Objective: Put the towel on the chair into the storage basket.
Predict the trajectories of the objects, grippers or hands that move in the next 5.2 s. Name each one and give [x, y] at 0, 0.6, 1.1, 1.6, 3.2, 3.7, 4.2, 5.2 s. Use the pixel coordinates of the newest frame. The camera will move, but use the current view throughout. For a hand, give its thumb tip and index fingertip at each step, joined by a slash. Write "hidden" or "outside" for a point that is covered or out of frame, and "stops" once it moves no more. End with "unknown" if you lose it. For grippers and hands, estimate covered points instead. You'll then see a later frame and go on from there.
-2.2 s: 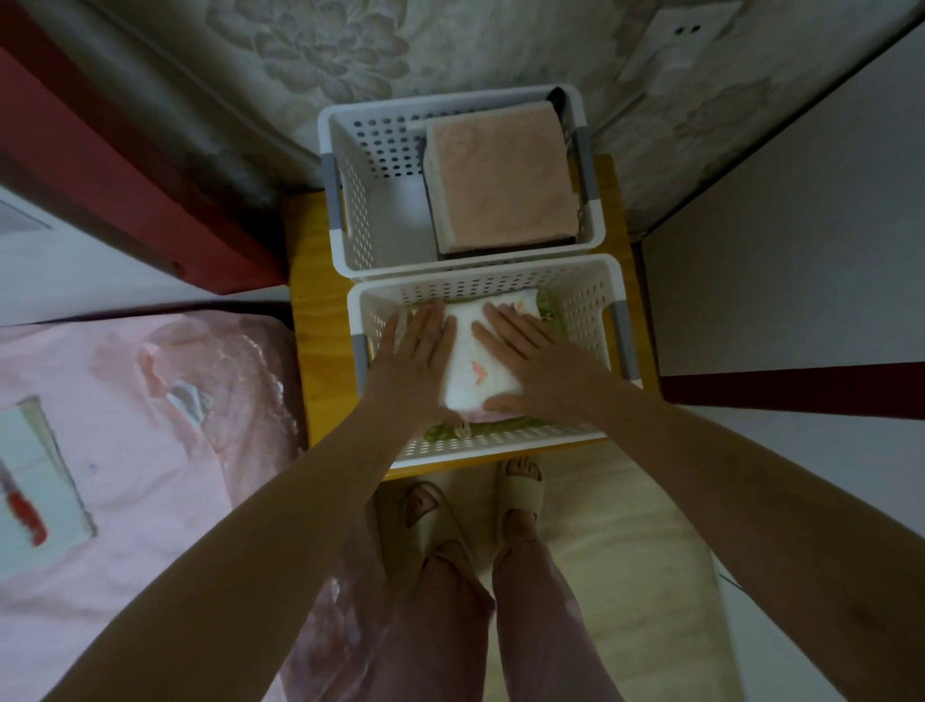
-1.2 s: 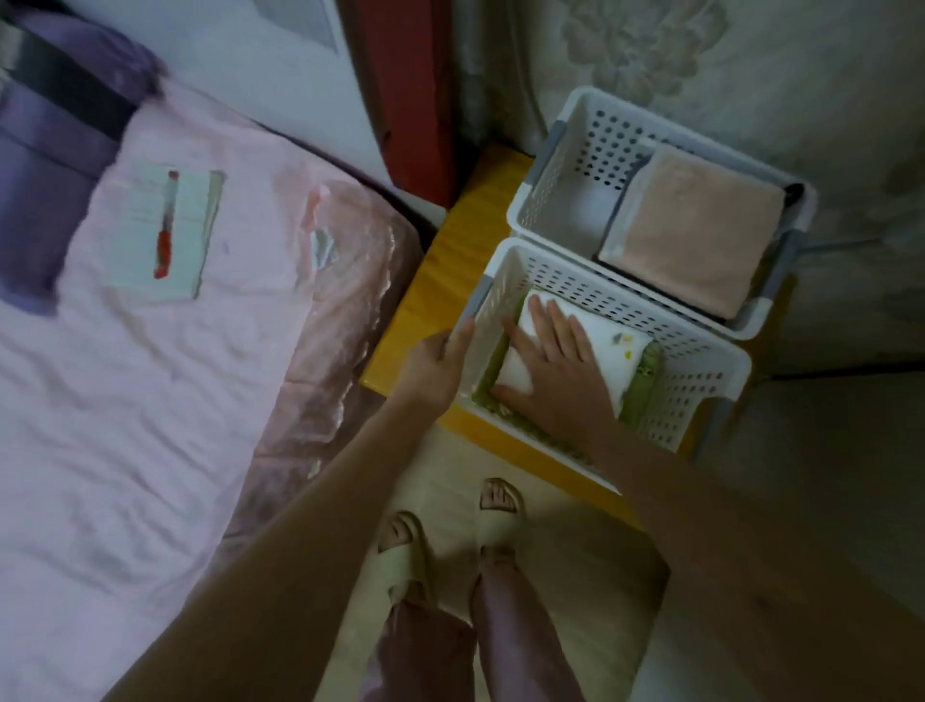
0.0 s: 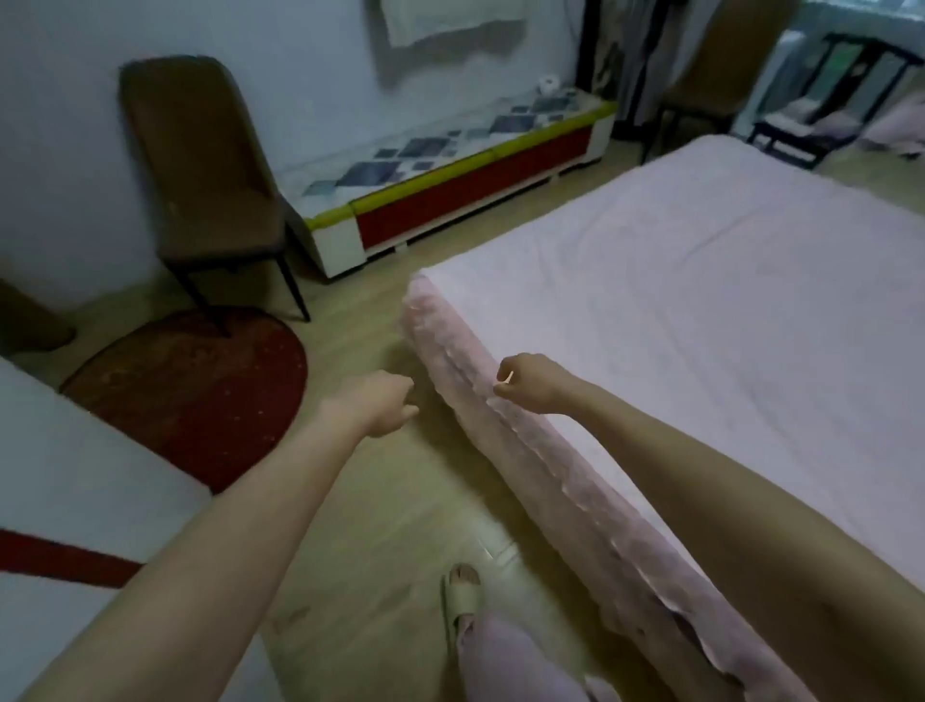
left hand: [417, 405]/[409, 388] [242, 224]/[239, 228] [291, 127]/[292, 131] [380, 64]/[381, 67] [686, 18]/[686, 26] [754, 32]/[753, 39] [801, 63]/[801, 68] [793, 115]/[783, 121]
right hand: [495, 385]/[501, 387] [297, 221]/[303, 220] [348, 136]/[359, 139] [424, 76]/[432, 82] [710, 26]/[712, 33] [784, 40]/[784, 46] [827, 75]/[826, 76] [810, 127]/[810, 139]

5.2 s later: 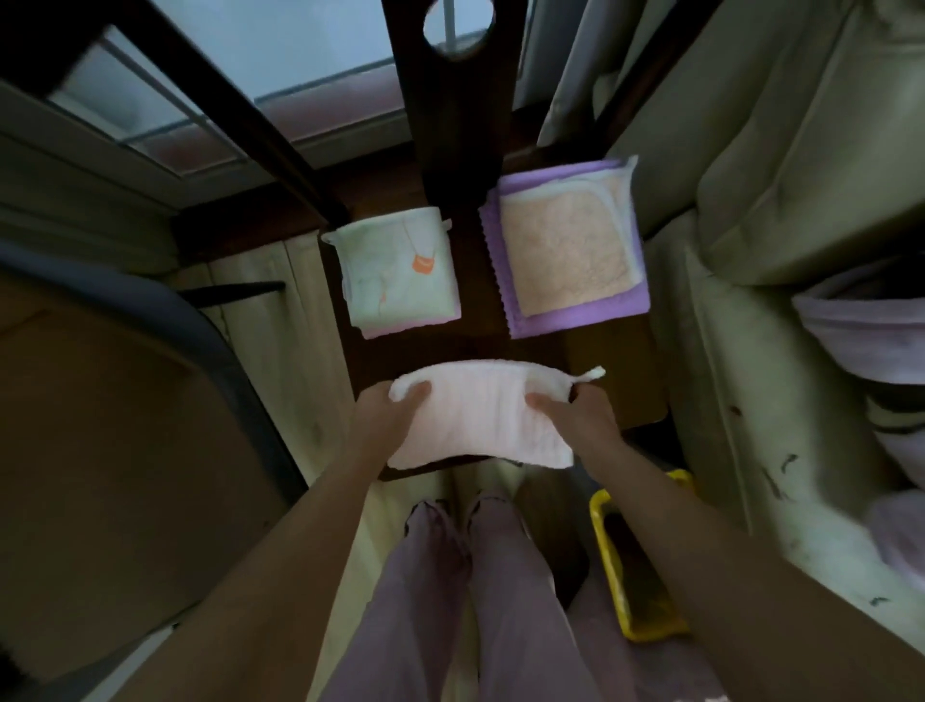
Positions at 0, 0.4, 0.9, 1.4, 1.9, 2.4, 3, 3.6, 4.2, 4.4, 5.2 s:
pale pink towel with loop: [483, 412] [573, 470] outside outside [301, 415] [268, 366] [401, 507] outside outside outside outside
mint green and pink folded towels: [397, 271] [397, 271] [397, 271] [397, 271] [397, 271] [382, 274] [656, 583] hidden hidden outside outside
left hand: [423, 381]/[407, 387] [467, 350]/[451, 359] [716, 545]/[614, 453] outside/[784, 593] [272, 367]/[269, 367] [244, 315]/[249, 319] [407, 421]/[378, 405] outside unknown
right hand: [529, 394]/[552, 391] [714, 438]/[719, 447] outside outside [438, 373]/[445, 368] [383, 274]/[432, 281] [665, 578]/[668, 503] unknown

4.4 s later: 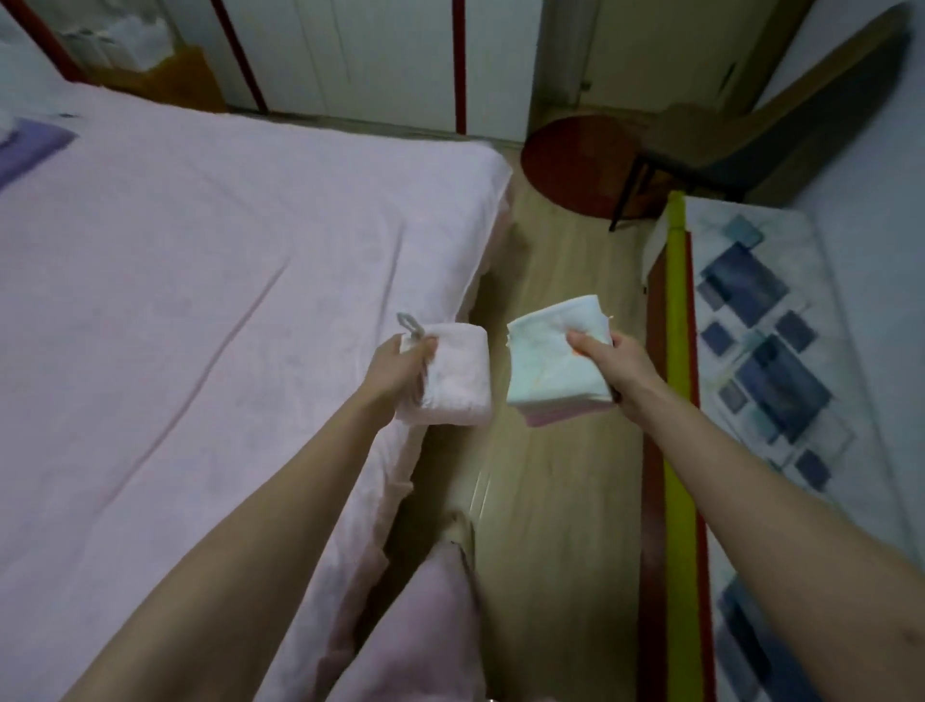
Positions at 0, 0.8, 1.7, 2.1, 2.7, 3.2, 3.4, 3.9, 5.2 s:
pale pink towel with loop: [449, 375] [626, 103] outside outside outside outside outside outside [55, 15]
mint green and pink folded towels: [558, 359] [683, 102] outside outside outside outside outside outside [75, 12]
left hand: [433, 335]/[433, 344] [614, 70]/[614, 87] outside outside outside outside outside outside [40, 7]/[38, 22]
right hand: [567, 333]/[573, 336] [685, 83]/[694, 94] outside outside outside outside outside outside [74, 12]/[74, 17]

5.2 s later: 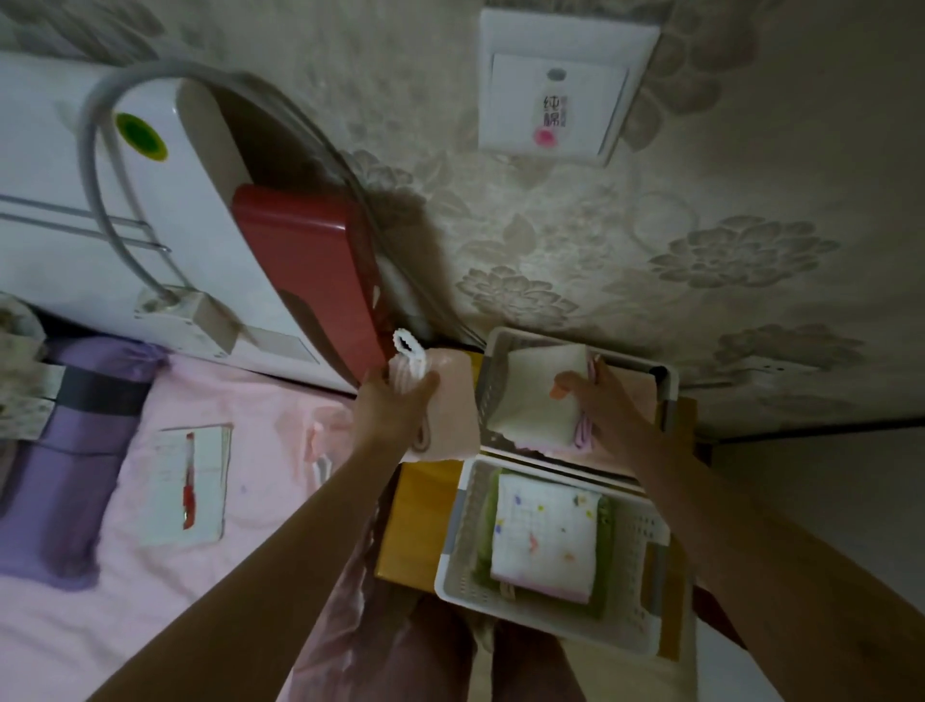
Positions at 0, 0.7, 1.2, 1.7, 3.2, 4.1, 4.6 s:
pale pink towel with loop: [439, 405] [495, 369] [483, 402] [502, 430] [498, 396] stops
mint green and pink folded towels: [543, 397] [552, 396] [536, 403] [550, 432] [530, 396] [527, 397] [528, 382]
left hand: [432, 370]/[396, 368] [505, 347]/[463, 339] [448, 342]/[481, 361] [464, 334]/[520, 351] [521, 350]/[516, 350] [480, 372]/[485, 366] [481, 380]/[491, 391]
right hand: [554, 384]/[558, 369] [561, 375]/[586, 366] [554, 353]/[531, 354] [572, 361]/[558, 329] [523, 357]/[527, 348] [526, 380]/[550, 364] [488, 405]/[505, 363]

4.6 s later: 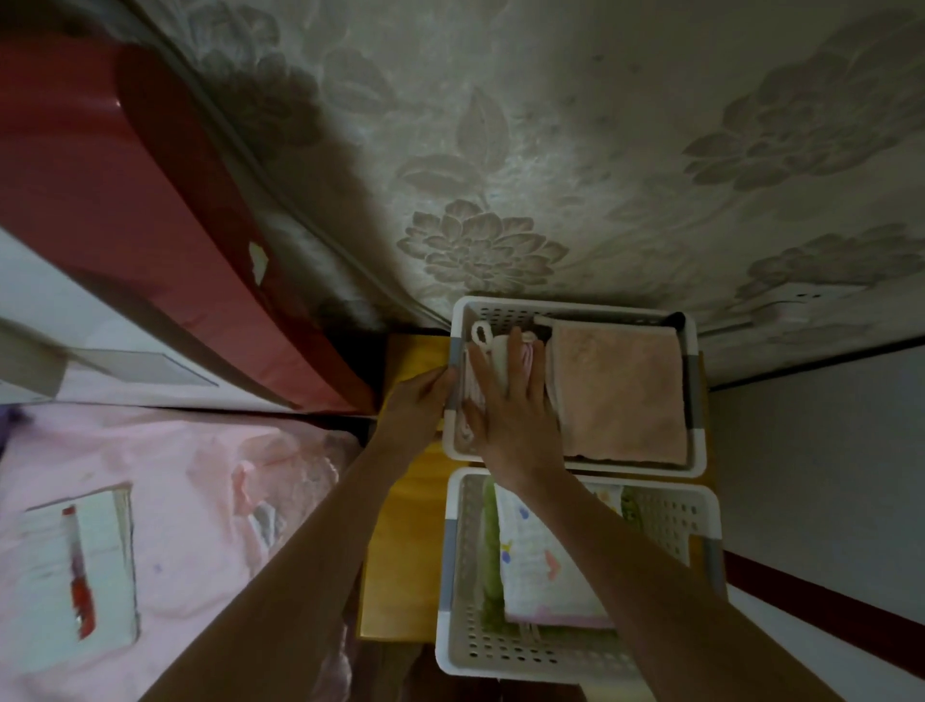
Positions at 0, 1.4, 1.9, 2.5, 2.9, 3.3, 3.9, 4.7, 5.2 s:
left hand: [453, 370]/[468, 382] [445, 457]/[422, 441] unknown
right hand: [467, 400]/[480, 343] [514, 432]/[517, 358] outside unknown

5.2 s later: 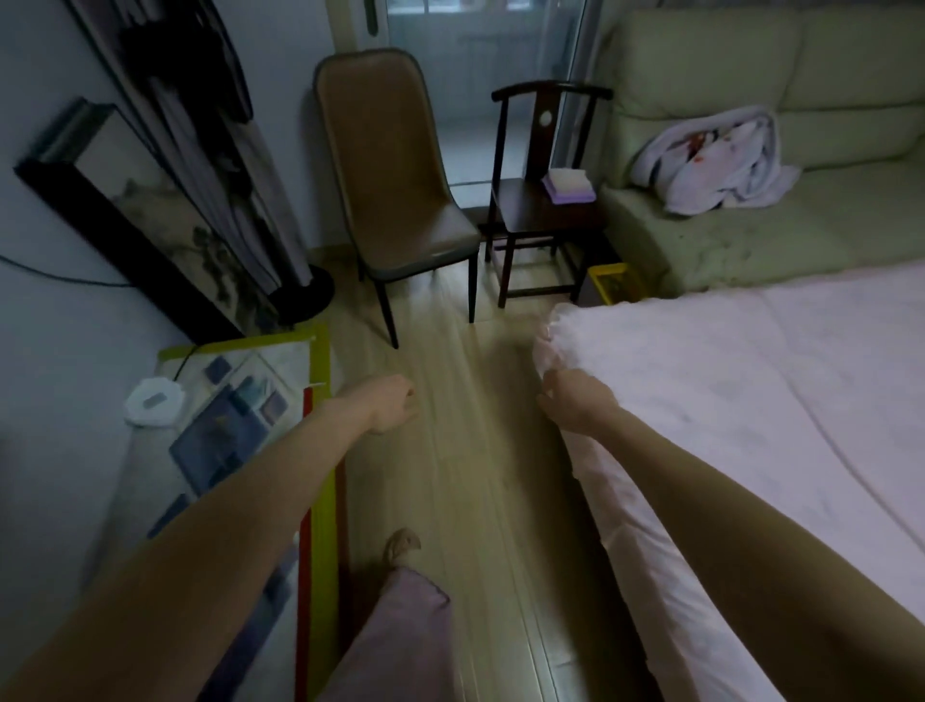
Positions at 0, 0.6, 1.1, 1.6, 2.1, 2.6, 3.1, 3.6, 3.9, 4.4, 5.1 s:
peach and purple folded towels: [569, 185] [569, 185] [569, 185] [569, 185] [567, 188] [571, 168] [628, 129] [648, 223] [594, 358] outside hidden
left hand: [421, 404]/[408, 390] [496, 190]/[490, 196] [534, 134]/[529, 139] [553, 148]/[543, 149] [558, 180]/[543, 189] [568, 149]/[556, 163] [635, 105]/[625, 118] [678, 192]/[679, 199] [632, 326]/[652, 342] outside unknown
right hand: [542, 391]/[545, 387] [564, 213]/[569, 218] [584, 140]/[587, 141] [585, 158]/[591, 165] [577, 179]/[594, 189] [579, 161]/[589, 172] [634, 115]/[648, 133] [657, 211]/[655, 237] [594, 349]/[584, 369] outside unknown

